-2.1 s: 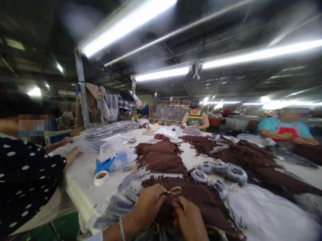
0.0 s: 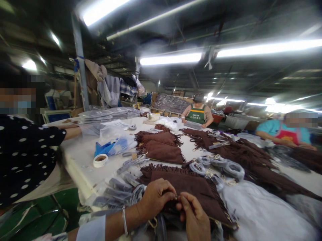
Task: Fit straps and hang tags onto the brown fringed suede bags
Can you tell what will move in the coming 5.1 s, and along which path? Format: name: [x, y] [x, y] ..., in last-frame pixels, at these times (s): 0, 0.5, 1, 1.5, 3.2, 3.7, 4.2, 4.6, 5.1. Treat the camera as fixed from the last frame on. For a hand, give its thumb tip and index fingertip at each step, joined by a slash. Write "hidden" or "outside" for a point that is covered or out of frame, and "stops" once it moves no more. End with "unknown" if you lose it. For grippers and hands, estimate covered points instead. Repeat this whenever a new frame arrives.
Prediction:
brown fringed suede bag: [184, 191] [183, 189] [182, 188] [181, 188] [183, 189] [186, 185] [178, 181] stops
left hand: [173, 194]/[176, 197] [173, 195]/[175, 198] [172, 195]/[175, 201] [173, 200]/[175, 203] [168, 198]/[167, 196] [170, 187]/[171, 188] [172, 195]/[173, 196] [177, 200]/[177, 201] [174, 195]/[177, 197]
right hand: [182, 196]/[181, 196] [179, 196]/[177, 197] [177, 199]/[179, 203] [175, 201]/[179, 205] unknown

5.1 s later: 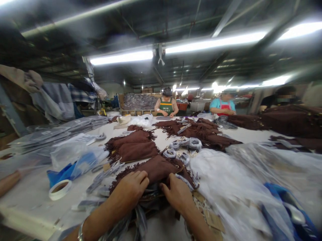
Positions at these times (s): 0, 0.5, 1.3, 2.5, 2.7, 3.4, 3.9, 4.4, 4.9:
brown fringed suede bag: [150, 172] [148, 176] [145, 183] [142, 180] [142, 180] [142, 180] [142, 180] [142, 180] [140, 181]
kraft paper hang tag with string: hidden hidden hidden [207, 214] [225, 205] [206, 213] [169, 238] outside [125, 233]
left hand: [144, 187]/[148, 186] [153, 190]/[151, 192] [167, 175]/[174, 172] outside outside/[224, 235] [195, 236]/[202, 235] outside [131, 235]/[137, 231] [115, 213]/[116, 213]
right hand: [165, 183]/[168, 183] [177, 176]/[178, 176] [143, 223]/[140, 223] [219, 224]/[209, 218] [227, 205]/[221, 205] [202, 205]/[194, 204] [172, 224]/[165, 213] [139, 225]/[146, 230] [116, 200]/[116, 205]

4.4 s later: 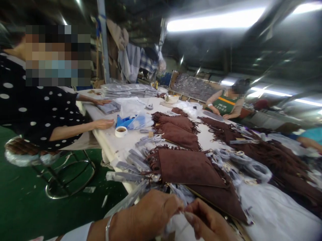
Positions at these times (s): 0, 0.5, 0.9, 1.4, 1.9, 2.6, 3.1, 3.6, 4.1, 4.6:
kraft paper hang tag with string: [169, 236] [171, 207] hidden hidden hidden hidden hidden hidden hidden [168, 202]
left hand: [174, 213]/[180, 214] [157, 178]/[157, 178] [154, 180]/[154, 180] [153, 179]/[154, 179] [153, 180]/[155, 179] [155, 181]/[156, 180] [156, 186]/[160, 185] [160, 180]/[159, 182] [156, 173]/[155, 178] [158, 162]/[157, 167]
right hand: [186, 213]/[186, 219] [167, 173]/[165, 176] [168, 172]/[165, 177] [163, 172]/[162, 176] [167, 174]/[162, 174] [164, 173]/[157, 174] [166, 174]/[162, 181] [164, 177]/[161, 182] [167, 176]/[162, 177] [162, 174]/[161, 178]

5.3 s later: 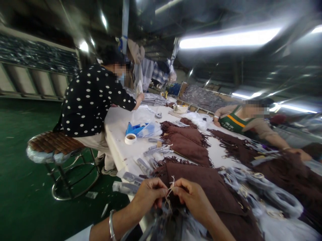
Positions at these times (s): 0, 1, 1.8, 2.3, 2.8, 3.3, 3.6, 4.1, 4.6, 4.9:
brown fringed suede bag: [199, 188] [199, 188] [198, 186] [193, 180] [204, 146] [188, 153] [190, 151] [186, 147] stops
kraft paper hang tag with string: [180, 228] hidden [146, 174] [151, 176] hidden hidden hidden hidden [158, 145] [158, 145]
brown fringed suede bag: [238, 226] [238, 226] [238, 226] [238, 226] [238, 226] [215, 197] [215, 198] [224, 200] [218, 204] [215, 203]
left hand: [168, 190]/[166, 193] [168, 196]/[175, 190] [150, 176]/[151, 178] [185, 214]/[185, 182] [200, 136]/[205, 132] [172, 152]/[180, 151] [186, 162]/[196, 163] [206, 178]/[204, 176] [183, 201]/[194, 200] [179, 204]/[197, 210]
right hand: [175, 188]/[174, 194] [185, 220]/[178, 212] [181, 209]/[174, 201] [206, 196]/[195, 188] [223, 156]/[222, 147] [211, 220]/[207, 200] [214, 225]/[209, 203] [226, 213]/[218, 208] outside/[239, 229] outside

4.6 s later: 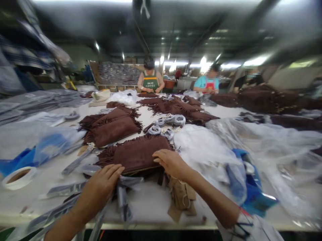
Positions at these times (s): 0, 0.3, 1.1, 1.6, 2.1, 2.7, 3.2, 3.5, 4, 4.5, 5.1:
brown fringed suede bag: [140, 155] [139, 156] [140, 160] [140, 160] [140, 160] [136, 156] stops
kraft paper hang tag with string: hidden [184, 172] [200, 182] [191, 185] hidden hidden hidden hidden hidden hidden hidden
left hand: [114, 178]/[125, 167] [108, 184]/[126, 173] [191, 188]/[191, 186] [175, 182]/[179, 183] [129, 199]/[135, 189] [108, 188]/[106, 187] [98, 197]/[100, 197] [101, 197]/[101, 198] [100, 197]/[102, 196] [95, 195]/[106, 200] [109, 188]/[112, 194]
right hand: [157, 160]/[154, 158] [192, 174]/[189, 174] [201, 172]/[196, 174] [187, 173]/[181, 164] [138, 188]/[141, 191] [109, 175]/[112, 178] [112, 177]/[112, 181] [112, 178]/[111, 183] [112, 180]/[108, 188] [113, 182]/[110, 191] [114, 183]/[109, 192]

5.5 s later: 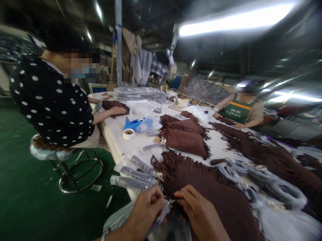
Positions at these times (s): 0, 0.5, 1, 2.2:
kraft paper hang tag with string: hidden hidden [186, 227] [171, 240]
left hand: [167, 199]/[163, 203] [165, 185]/[162, 196] [165, 184]/[166, 187] [172, 193]/[168, 196]
right hand: [182, 198]/[174, 199] [173, 195]/[169, 200] [183, 186]/[181, 194] [182, 209]/[179, 207]

